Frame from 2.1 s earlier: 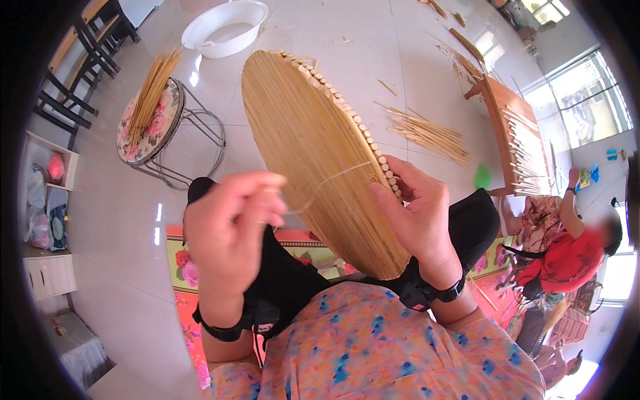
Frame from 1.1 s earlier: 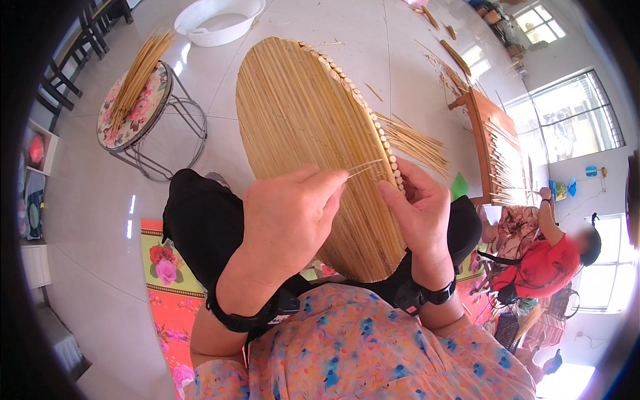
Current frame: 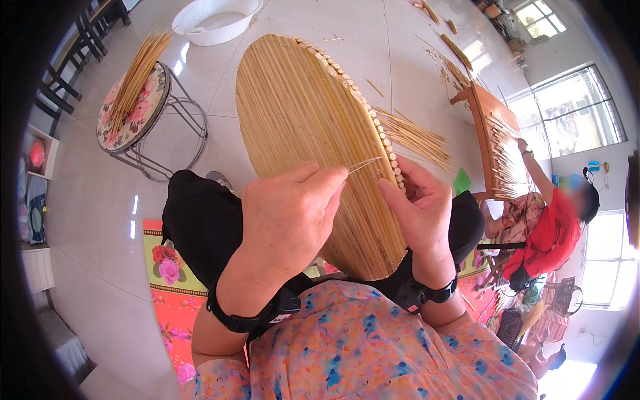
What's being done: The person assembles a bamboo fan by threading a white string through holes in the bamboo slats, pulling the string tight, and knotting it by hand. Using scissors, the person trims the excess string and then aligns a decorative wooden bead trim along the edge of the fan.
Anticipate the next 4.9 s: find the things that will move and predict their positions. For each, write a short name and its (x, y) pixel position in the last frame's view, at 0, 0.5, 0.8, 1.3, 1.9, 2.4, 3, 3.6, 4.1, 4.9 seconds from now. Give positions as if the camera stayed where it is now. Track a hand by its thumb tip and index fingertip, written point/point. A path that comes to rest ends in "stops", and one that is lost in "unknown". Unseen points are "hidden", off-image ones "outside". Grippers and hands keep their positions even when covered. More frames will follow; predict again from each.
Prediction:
round bamboo fan: (319, 155) (321, 156) (332, 149) (342, 155) (334, 160) (321, 157) hidden hidden (321, 155) (320, 154)
needle with white string: (323, 178) (282, 194) (294, 193) (318, 192) (349, 191) (355, 176) stops

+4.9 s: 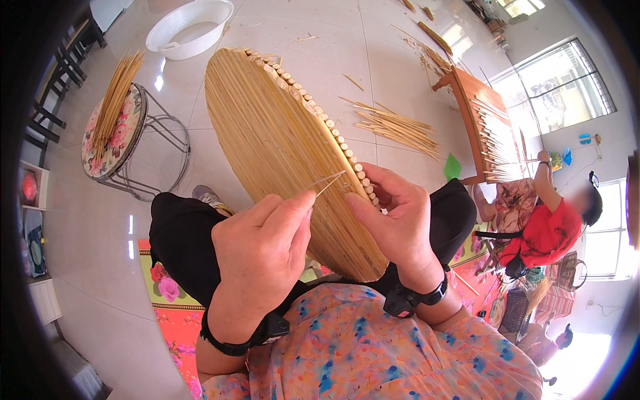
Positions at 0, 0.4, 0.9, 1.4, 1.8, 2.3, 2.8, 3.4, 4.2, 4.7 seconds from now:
round bamboo fan: (293, 163) (293, 163) (293, 164) (287, 171) (261, 186) (254, 207) (261, 205) stops
needle with white string: (329, 181) (329, 182) (329, 182) (318, 195) (274, 234) (234, 293) (228, 296) (238, 291) (235, 286) hidden
left hand: (298, 207)/(308, 196) (300, 212)/(309, 197) (297, 208)/(307, 198) (288, 216)/(296, 207) (253, 257)/(259, 241) (219, 304)/(222, 292) (218, 306)/(220, 293) (227, 292)/(230, 281) (225, 291)/(226, 289) (241, 270)/(228, 267)

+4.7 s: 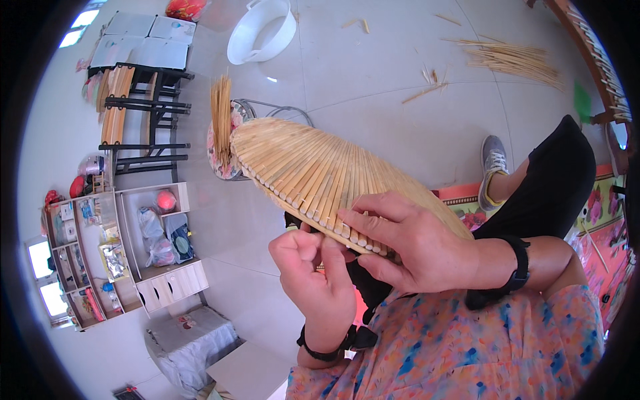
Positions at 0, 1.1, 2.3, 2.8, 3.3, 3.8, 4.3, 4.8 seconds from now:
round bamboo fan: (340, 185) (374, 77) (441, 107) (451, 118) (445, 116) (451, 116) (463, 113) (463, 115)
needle with white string: hidden (409, 95) (460, 157) (365, 152) (370, 202) (476, 166) (437, 141) (414, 113)
left hand: (327, 239)/(311, 238) (339, 109)/(315, 100) (473, 159)/(474, 155) (278, 168)/(293, 164) (267, 197)/(268, 190) (461, 163)/(459, 155) (417, 128)/(430, 128) (426, 123)/(436, 129)
right hand: (368, 262)/(349, 215) (430, 17)/outside (481, 132)/(499, 135) (493, 127)/(512, 127) (491, 143)/(503, 139) (497, 144)/(506, 130) (491, 152)/(510, 137) (488, 167)/(507, 142)

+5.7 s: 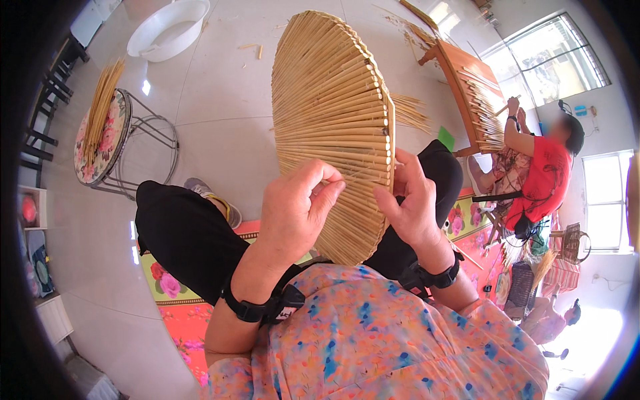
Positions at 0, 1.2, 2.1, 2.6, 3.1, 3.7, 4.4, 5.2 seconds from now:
round bamboo fan: (335, 135) (330, 134) (327, 134) (324, 139) (319, 124) (334, 128) (310, 148) (300, 125)
needle with white string: (352, 177) (359, 188) (358, 188) (348, 192) (320, 200) (309, 203) (308, 206) (306, 210)
left hand: (337, 181)/(332, 181) (336, 202)/(341, 193) (334, 201)/(340, 192) (322, 209)/(328, 200) (299, 209)/(305, 197) (298, 206)/(299, 198) (270, 225)/(267, 219) (299, 209)/(300, 204)
right hand: (375, 184)/(388, 153) (368, 195)/(381, 175) (365, 196)/(379, 177) (357, 204)/(369, 177) (335, 214)/(354, 181) (332, 216)/(352, 183) (308, 241)/(320, 202) (318, 218)/(339, 198)

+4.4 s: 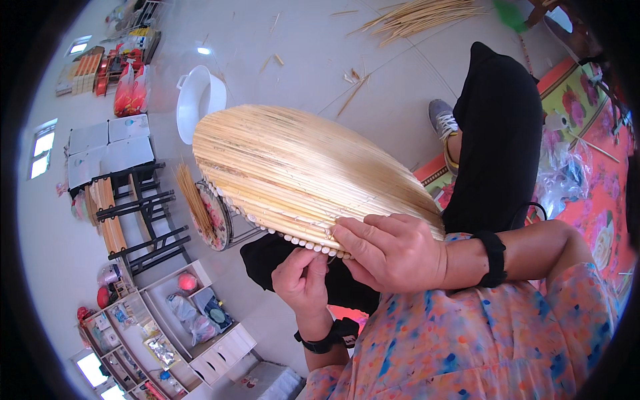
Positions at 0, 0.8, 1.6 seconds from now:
round bamboo fan: (312, 178) (286, 172) (310, 163)
left hand: (323, 251)/(319, 247) (331, 236)/(328, 233) (322, 259)/(317, 261)
right hand: (354, 257)/(339, 228) (348, 239)/(355, 216) (374, 199)/(376, 185)

